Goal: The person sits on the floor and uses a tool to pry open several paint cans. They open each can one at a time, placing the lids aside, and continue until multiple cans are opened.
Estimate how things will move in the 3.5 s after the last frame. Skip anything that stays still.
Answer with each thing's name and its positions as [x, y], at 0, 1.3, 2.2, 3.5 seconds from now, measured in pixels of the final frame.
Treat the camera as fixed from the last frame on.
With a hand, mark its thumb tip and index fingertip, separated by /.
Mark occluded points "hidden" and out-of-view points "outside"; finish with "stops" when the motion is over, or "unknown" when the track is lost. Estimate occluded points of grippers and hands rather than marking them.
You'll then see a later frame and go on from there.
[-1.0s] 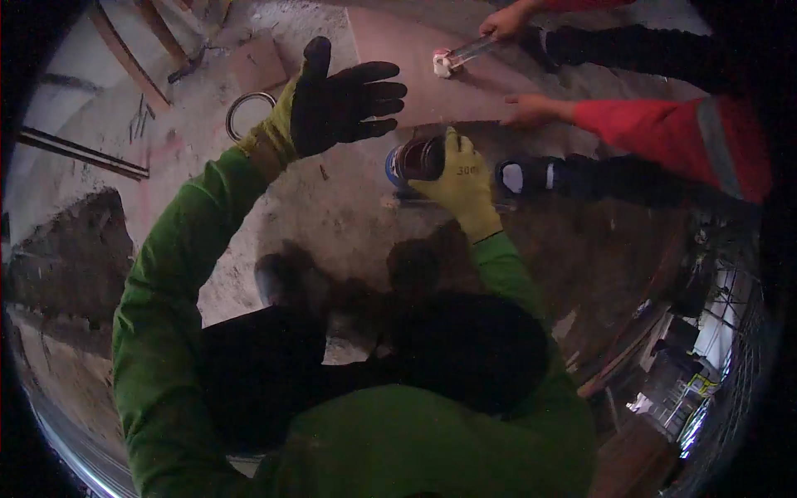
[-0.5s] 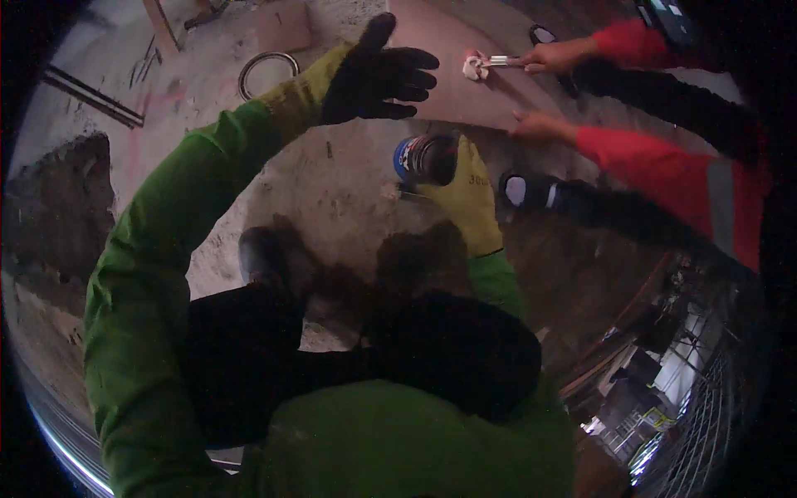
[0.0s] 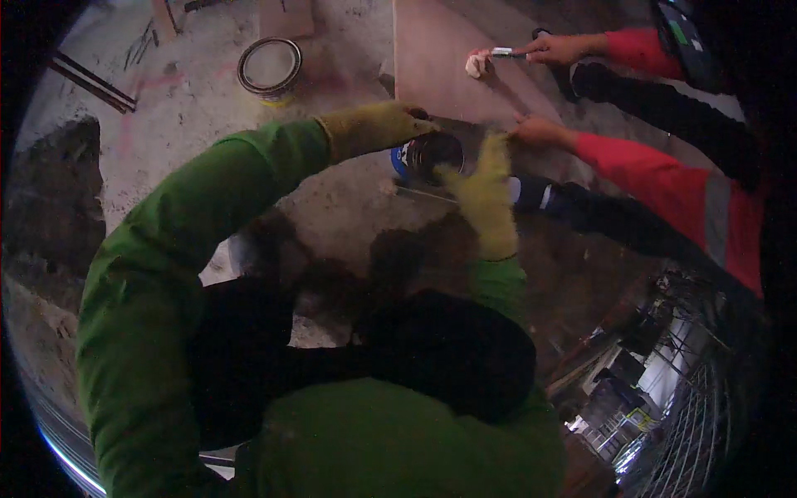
small blue paint can: [425, 157] [425, 157] [425, 157] [407, 187]
left hand: [434, 133]/[436, 123] [412, 22]/[409, 5] [369, 16]/[372, 18] [208, 188]/[200, 174]
right hand: [438, 164]/[502, 125] [423, 95]/[461, 70] [481, 125]/[478, 126] [427, 184]/[426, 121]

